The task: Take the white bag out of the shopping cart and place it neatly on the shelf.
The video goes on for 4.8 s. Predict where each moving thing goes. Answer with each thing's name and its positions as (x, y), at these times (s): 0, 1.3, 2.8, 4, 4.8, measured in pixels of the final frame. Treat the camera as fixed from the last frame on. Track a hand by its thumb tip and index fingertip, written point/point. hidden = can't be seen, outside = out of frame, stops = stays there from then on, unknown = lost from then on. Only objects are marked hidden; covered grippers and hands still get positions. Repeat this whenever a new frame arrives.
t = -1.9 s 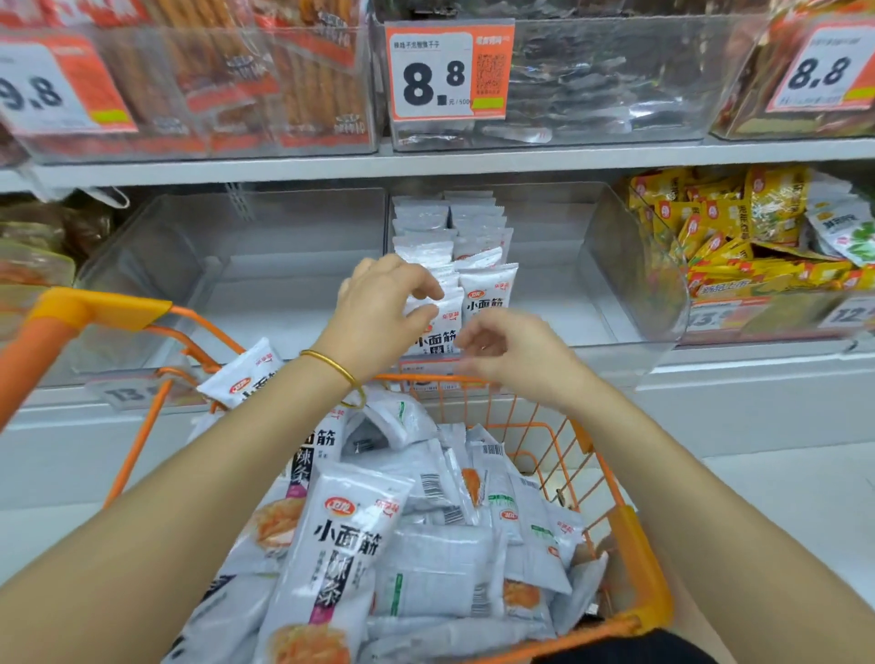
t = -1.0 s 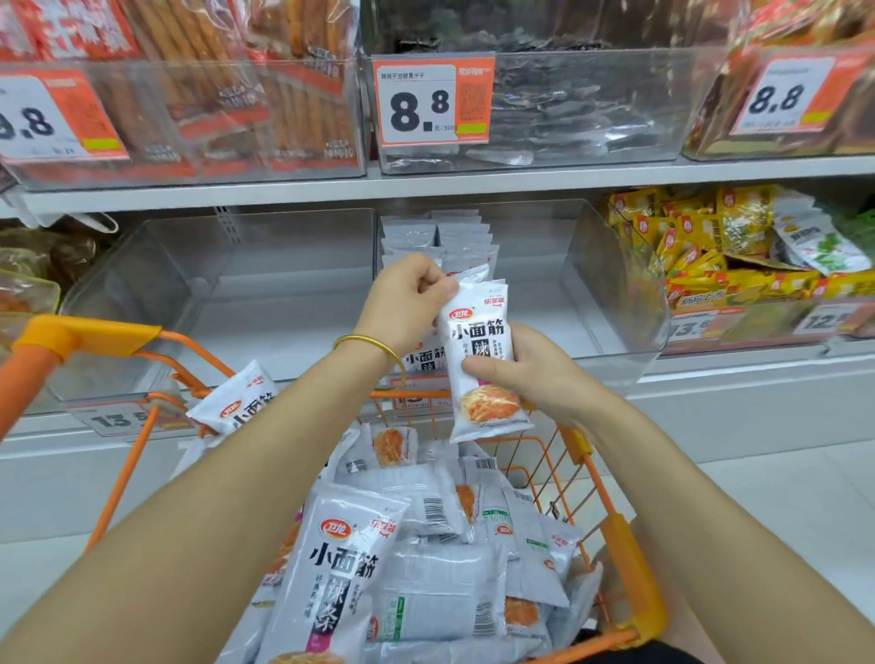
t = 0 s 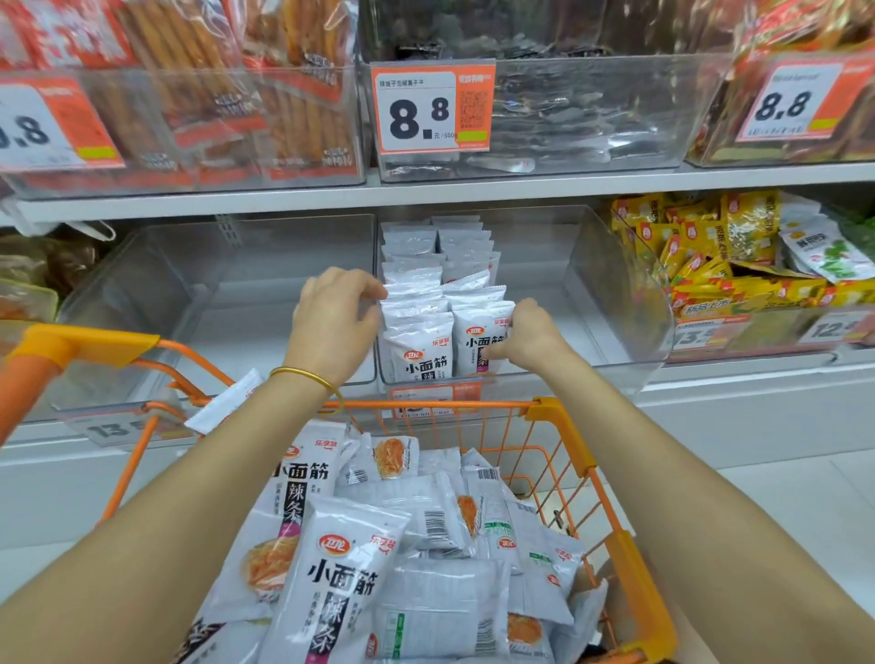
white snack bag: (230, 407) (308, 407) (490, 351) (487, 360) hidden
white snack bag: (282, 520) (333, 521) (355, 527) (517, 299) (497, 360)
left hand: (369, 302)/(381, 292) (298, 333)/(296, 335) (466, 326)/(468, 316) (520, 243)/(525, 246) (496, 318)/(496, 317)
right hand: (477, 356)/(503, 328) (338, 447)/(355, 409) (490, 363)/(513, 340) (518, 314)/(517, 288) (502, 363)/(510, 362)

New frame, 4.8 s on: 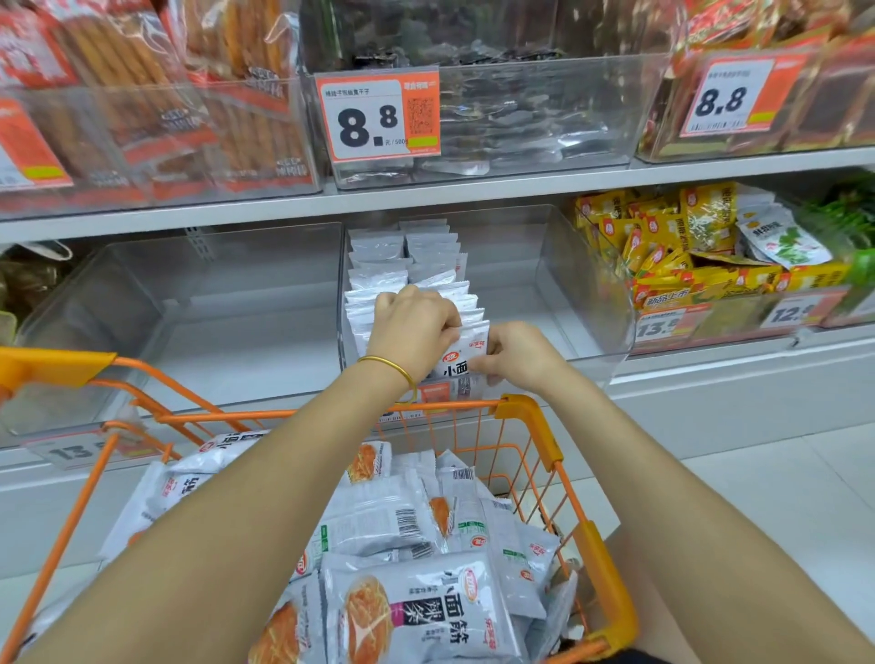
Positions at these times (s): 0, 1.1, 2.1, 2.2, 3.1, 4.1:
white snack bag: (372, 518) (365, 521) (528, 268) (517, 273) (469, 252) (462, 259)
white snack bag: hidden hidden (381, 547) (381, 547) (381, 547) (395, 514)
left hand: (458, 319)/(459, 318) (394, 495)/(380, 478) (440, 259)/(444, 275) (452, 263)/(453, 268) (443, 275)/(442, 262) (409, 433)/(419, 430)
right hand: (469, 363)/(476, 362) (408, 479)/(416, 453) (530, 302)/(545, 281) (515, 303)/(529, 285) (472, 272)/(501, 255) (412, 491)/(434, 481)

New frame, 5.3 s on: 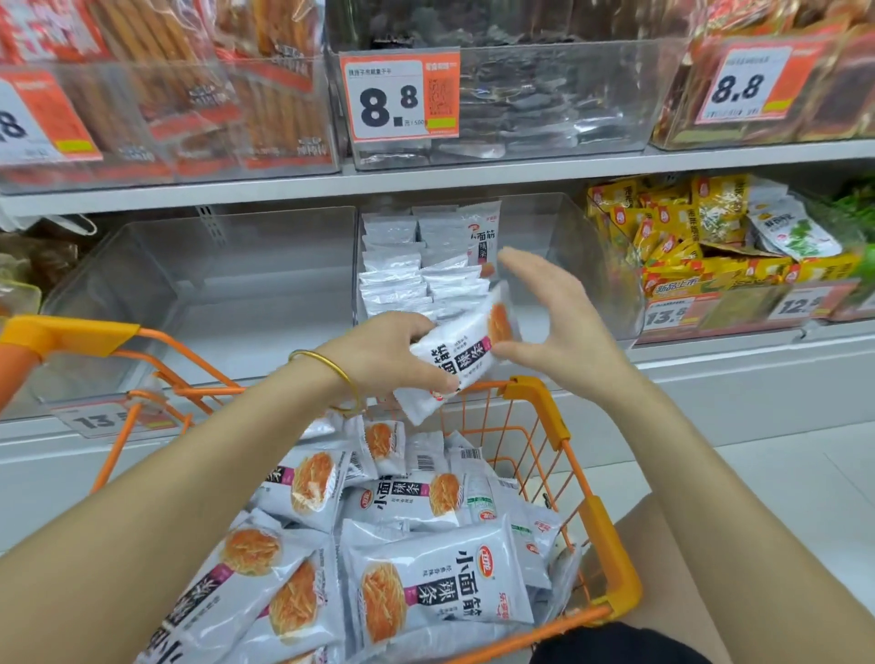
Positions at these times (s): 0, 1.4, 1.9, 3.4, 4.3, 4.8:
white snack bag: (457, 353) (486, 252) (486, 249) (486, 249) hidden hidden
white snack bag: (406, 496) (406, 496) (406, 496) (537, 259) (494, 259) (493, 262)
left hand: (461, 383)/(445, 363) (468, 287)/(464, 265) (455, 311)/(456, 295) (487, 266)/(475, 238) (484, 295)/(475, 266) (480, 298)/(475, 268)
right hand: (487, 344)/(491, 260) (496, 267)/(491, 267) (520, 262)/(514, 254) (535, 285)/(534, 274) (496, 279)/(493, 283) (490, 280)/(486, 284)

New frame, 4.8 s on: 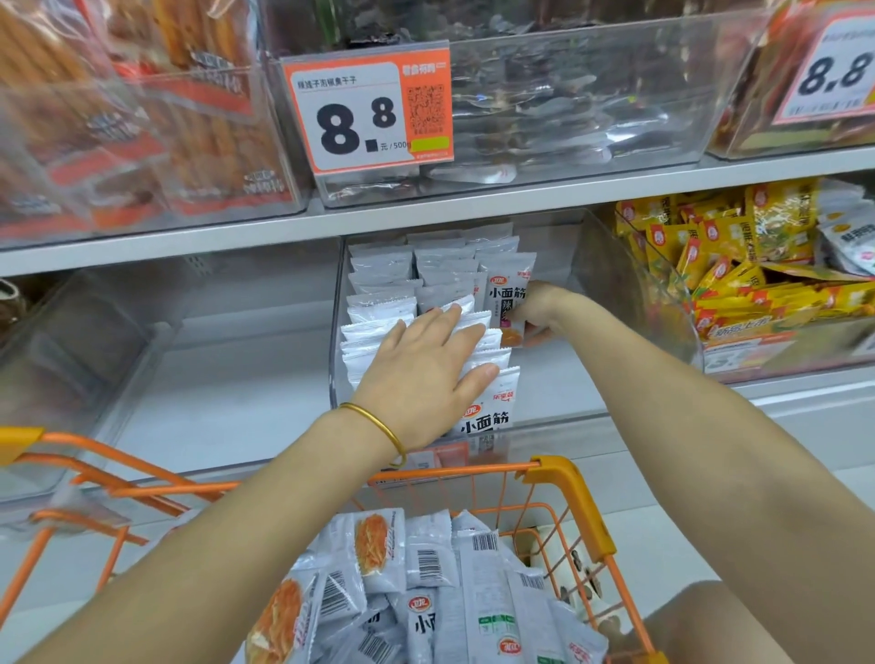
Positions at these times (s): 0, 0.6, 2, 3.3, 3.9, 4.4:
white snack bag: (488, 602) (488, 602) (478, 523) (506, 305) (507, 345) (507, 345)
white snack bag: hidden hidden outside outside outside (409, 632)
left hand: (491, 361)/(483, 316) (489, 369)/(479, 328) (479, 478)/(463, 469) (498, 356)/(479, 321) (431, 494)/(426, 477) (448, 548)/(440, 554)
right hand: (503, 314)/(498, 318) (516, 312)/(531, 303) (501, 457)/(489, 453) (501, 338)/(523, 314) (493, 621)/(482, 603) (474, 610)/(471, 600)

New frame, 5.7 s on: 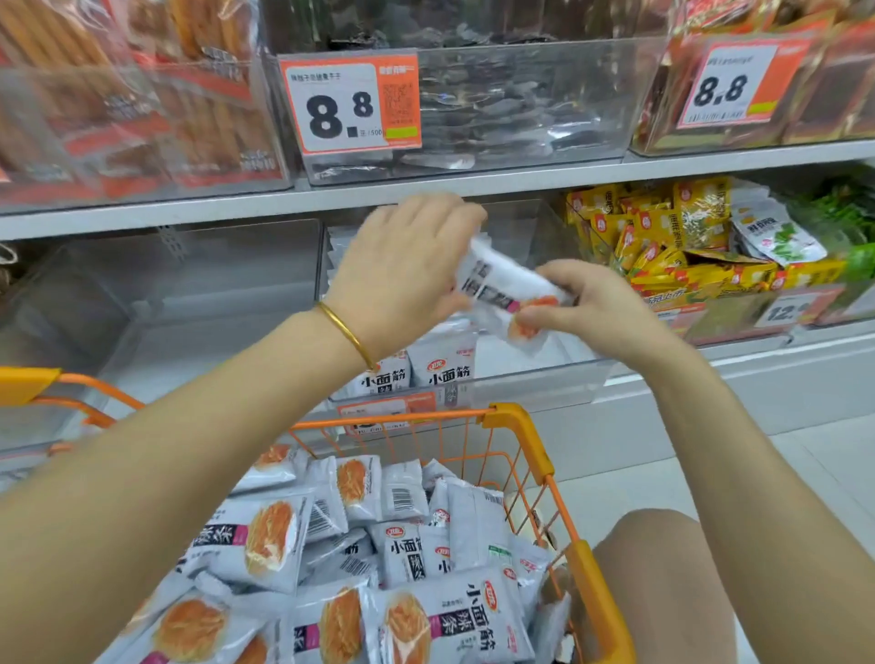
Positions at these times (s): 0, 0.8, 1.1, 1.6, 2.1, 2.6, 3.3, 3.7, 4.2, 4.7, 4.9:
white snack bag: (505, 294) (472, 285) (470, 285) (466, 310) (466, 310) (466, 310) (466, 310) (466, 310) hidden hidden hidden
white snack bag: (446, 620) (446, 620) (446, 620) (446, 620) (467, 560) (480, 368) (485, 309) (478, 310) (480, 304) (480, 310) (480, 312)
left hand: (470, 298)/(471, 217) (456, 327)/(438, 288) (461, 329)/(440, 287) (421, 440)/(428, 411) (450, 541)/(434, 519) (468, 376)/(447, 405) (454, 346)/(431, 312) (446, 355)/(425, 327) (439, 352)/(430, 307) (439, 362)/(430, 336) (444, 399)/(447, 382)
right hand: (515, 320)/(519, 301) (463, 326)/(473, 314) (463, 330)/(476, 321) (457, 522)/(448, 501) (449, 563)/(456, 534) (525, 350)/(521, 357) (475, 339)/(481, 325) (482, 333)/(482, 326) (485, 309)/(489, 302) (483, 316)/(498, 314) (501, 307)/(522, 293)

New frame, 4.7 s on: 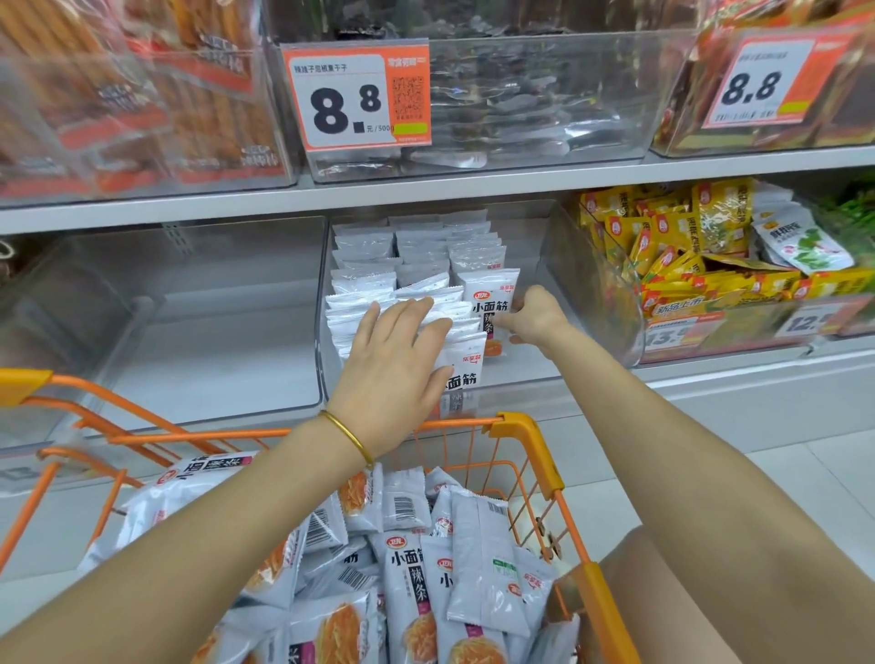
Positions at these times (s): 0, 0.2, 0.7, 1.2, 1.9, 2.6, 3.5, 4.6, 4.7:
white snack bag: (485, 563) (485, 563) (466, 543) (460, 510) (548, 302) (486, 318) (487, 327) stops
white snack bag: (461, 608) (461, 608) (461, 608) (461, 608) (461, 608) (461, 608) (466, 607) (547, 286) (537, 288)
left hand: (445, 368)/(436, 340) (449, 407)/(452, 389) (411, 496)/(411, 491) (452, 532)/(464, 463) (478, 348)/(461, 319) (433, 376)/(437, 326) (404, 491)/(417, 472) (465, 329)/(455, 308) (459, 348)/(453, 313)
right hand: (491, 319)/(506, 317) (510, 310)/(531, 296) (450, 653)/(441, 556) (479, 500)/(463, 488) (541, 316)/(540, 316) (490, 334)/(516, 321) (445, 632)/(454, 545) (536, 318)/(548, 294) (527, 320)/(542, 292)

